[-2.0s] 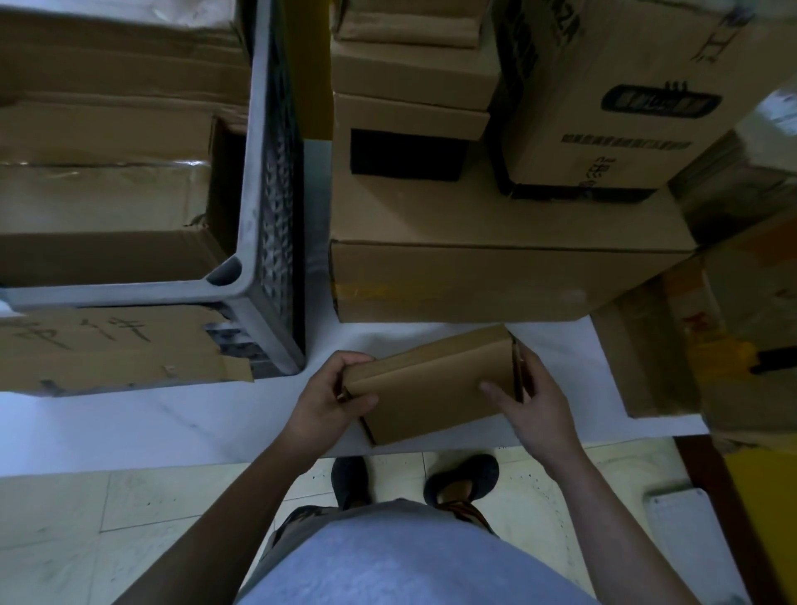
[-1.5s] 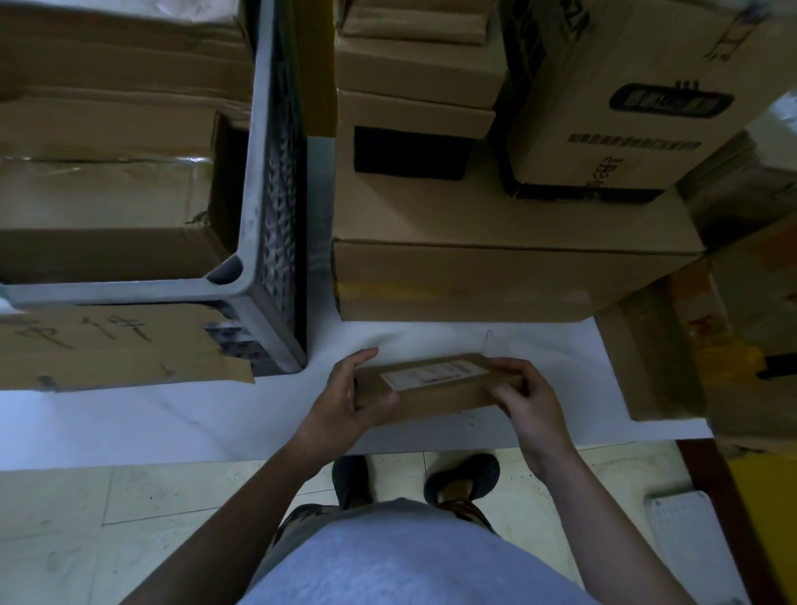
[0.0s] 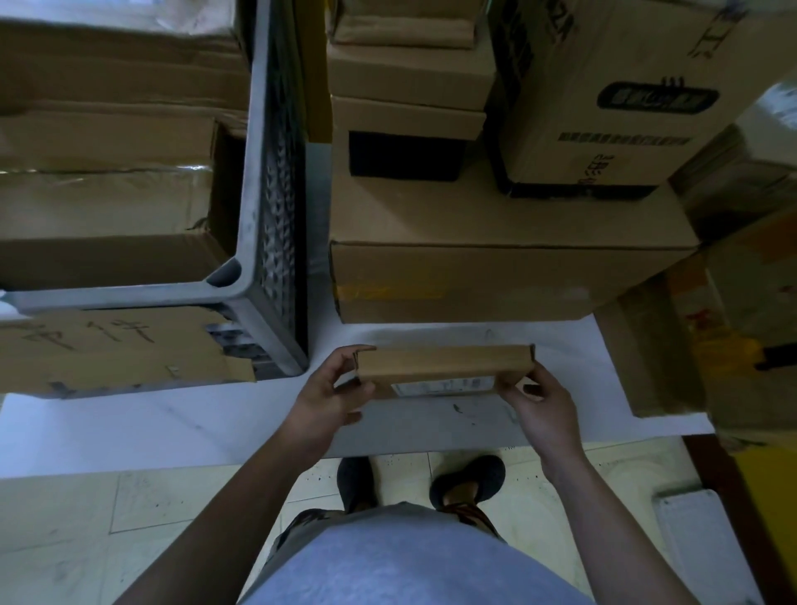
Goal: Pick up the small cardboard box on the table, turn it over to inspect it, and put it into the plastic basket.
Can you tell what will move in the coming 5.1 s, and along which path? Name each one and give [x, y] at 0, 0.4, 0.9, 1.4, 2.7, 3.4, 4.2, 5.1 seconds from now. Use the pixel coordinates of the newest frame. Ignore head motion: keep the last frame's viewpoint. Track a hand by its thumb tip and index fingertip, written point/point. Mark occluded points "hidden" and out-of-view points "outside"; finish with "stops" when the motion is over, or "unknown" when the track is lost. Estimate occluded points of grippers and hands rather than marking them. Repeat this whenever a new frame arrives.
flat brown cardboard mailer box: [445, 369] [444, 370] [427, 386] [442, 396] [426, 375] [441, 380] [457, 386] [455, 403]
left hand: [373, 384]/[376, 355] [355, 350]/[379, 356] [371, 394]/[352, 349] [373, 364]/[373, 362] [366, 338]/[391, 340] [408, 333]/[415, 340] [410, 365]/[404, 327] [403, 408]/[416, 355]
right hand: [496, 377]/[506, 354] [494, 368]/[498, 358] [494, 374]/[494, 356] [517, 390]/[514, 348] [465, 389]/[472, 346] [491, 353]/[473, 346] [500, 390]/[508, 327] [502, 368]/[500, 368]

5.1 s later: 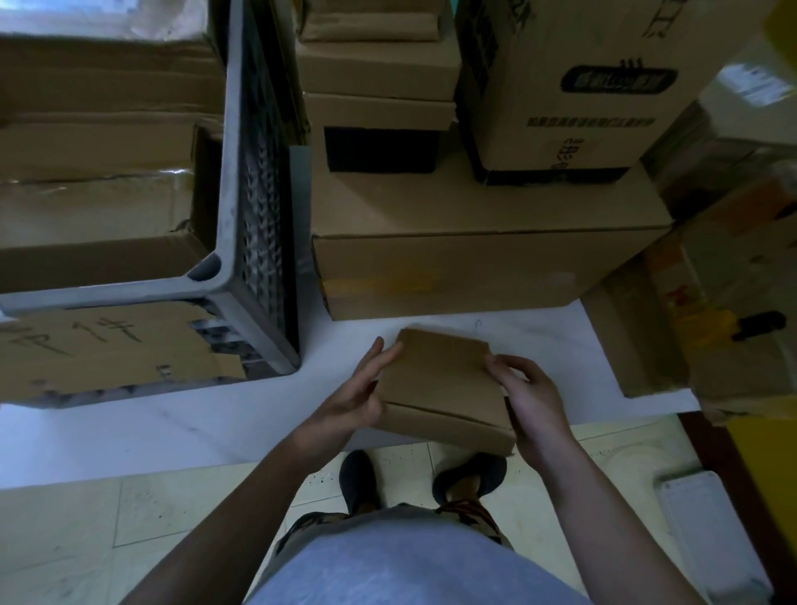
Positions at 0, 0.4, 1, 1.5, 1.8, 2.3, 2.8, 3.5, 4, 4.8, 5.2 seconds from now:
flat brown cardboard mailer box: [443, 389] [446, 370] [446, 367] [444, 365] [447, 373] [449, 380] [509, 393] [553, 355] [556, 339] [509, 344] [506, 320]
left hand: [389, 393]/[403, 345] [392, 338]/[400, 341] [419, 355]/[411, 346] [408, 361]/[405, 341] [412, 384]/[420, 347] [415, 406]/[411, 339] [468, 415]/[459, 332] [481, 426]/[495, 397] [478, 399]/[497, 382] [411, 397]/[438, 389] [394, 359]/[423, 346]
right hand: [488, 353]/[488, 354] [499, 348]/[459, 345] [487, 346]/[464, 354] [497, 341]/[462, 334] [473, 371]/[505, 341] [475, 404]/[500, 337] [553, 385]/[555, 353] [617, 371]/[637, 350] [629, 352]/[638, 328] [600, 346]/[581, 322] [608, 348]/[585, 317]

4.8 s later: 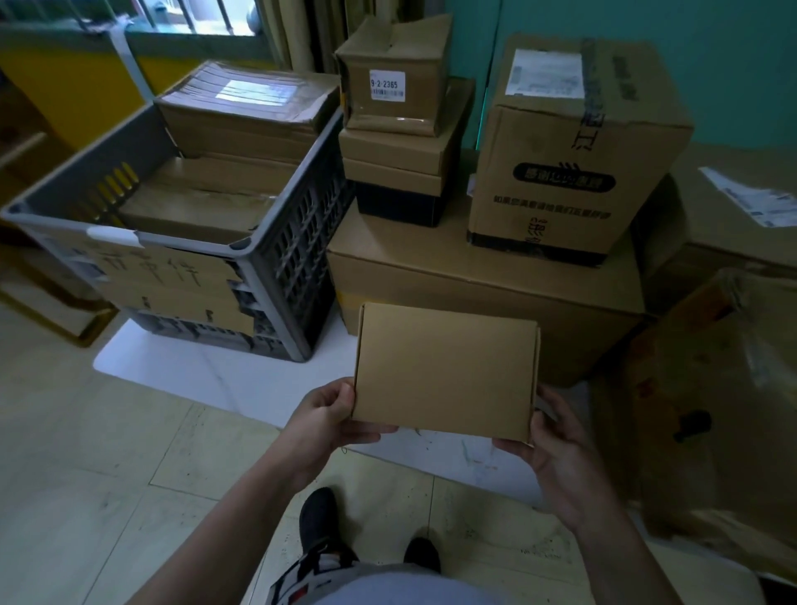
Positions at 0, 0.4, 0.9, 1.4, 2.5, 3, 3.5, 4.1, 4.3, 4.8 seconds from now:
flat brown cardboard mailer box: [446, 372] [443, 347] [356, 251] [219, 153] [170, 110] [176, 103] [197, 100] [265, 199] [279, 223] [273, 233]
left hand: [350, 384]/[378, 390] [341, 345]/[373, 348] [247, 244]/[268, 210] [105, 156]/[125, 131] [154, 174]/[147, 119] [134, 140]/[136, 90] [194, 162]/[212, 125] [190, 161]/[204, 130] [188, 167]/[200, 132] [188, 184]/[201, 152]

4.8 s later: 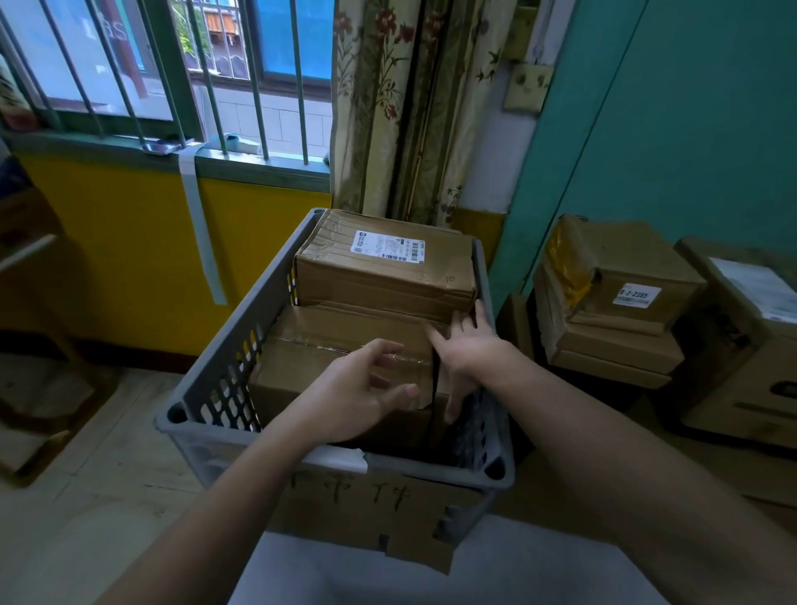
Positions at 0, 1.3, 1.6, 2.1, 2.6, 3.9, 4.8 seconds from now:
flat brown cardboard mailer box: [441, 412] [463, 368] [463, 368] [463, 368] [463, 368] hidden hidden
small dented cardboard box with yellow tape and blue sticker: [621, 273] [619, 272] [627, 272] [748, 442] [739, 577] outside outside
left hand: [416, 387]/[406, 338] [649, 297]/[574, 229] [673, 311]/[605, 242] outside/[747, 411] outside/[721, 545] outside outside
right hand: [443, 417]/[425, 313] [668, 297]/[722, 249] [686, 308]/[732, 256] outside outside outside outside

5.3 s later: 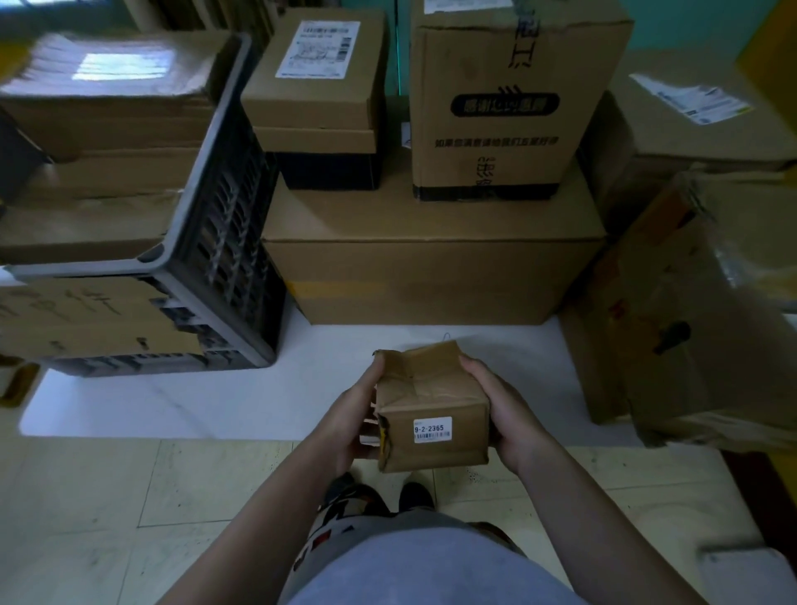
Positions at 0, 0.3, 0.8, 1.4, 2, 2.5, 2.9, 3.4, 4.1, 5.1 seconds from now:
small dented cardboard box with yellow tape and blue sticker: [431, 407] [429, 393] [426, 376] [413, 383] [408, 382] [410, 382] [411, 381] [413, 379] [407, 373] [416, 381]
left hand: [383, 354]/[406, 397] [385, 351]/[399, 386] [391, 381]/[392, 381] [367, 335]/[386, 356] [385, 366]/[379, 374] [389, 361]/[368, 333] [391, 359]/[383, 333] [379, 348]/[376, 337] [386, 357]/[394, 351] [381, 354]/[392, 368]
right hand: [458, 355]/[445, 376] [470, 347]/[447, 370] [462, 371]/[453, 370] [462, 339]/[446, 360] [433, 374]/[450, 380] [437, 374]/[452, 356] [437, 371]/[449, 346] [453, 354]/[456, 343] [439, 365]/[430, 344] [447, 378]/[450, 364]

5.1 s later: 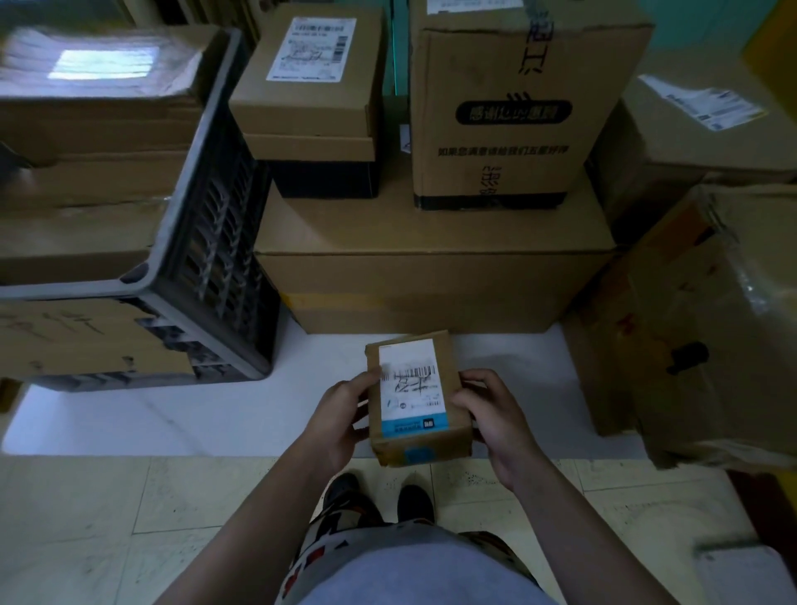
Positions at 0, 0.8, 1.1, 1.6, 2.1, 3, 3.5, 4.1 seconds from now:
small dented cardboard box with yellow tape and blue sticker: [417, 398] [411, 402] [411, 405] [410, 404] [408, 415] [415, 404] stops
left hand: [381, 370]/[393, 383] [389, 398]/[392, 359] [392, 401]/[389, 352] [394, 377]/[379, 389] [391, 372]/[390, 374] [386, 368]/[388, 378] [382, 364]/[388, 368] [392, 370]/[388, 362]
right hand: [450, 395]/[453, 379] [435, 383]/[452, 378] [433, 388]/[452, 379] [423, 407]/[439, 378] [415, 397]/[431, 399] [449, 376]/[440, 375] [447, 373]/[437, 371] [448, 373]/[441, 366]

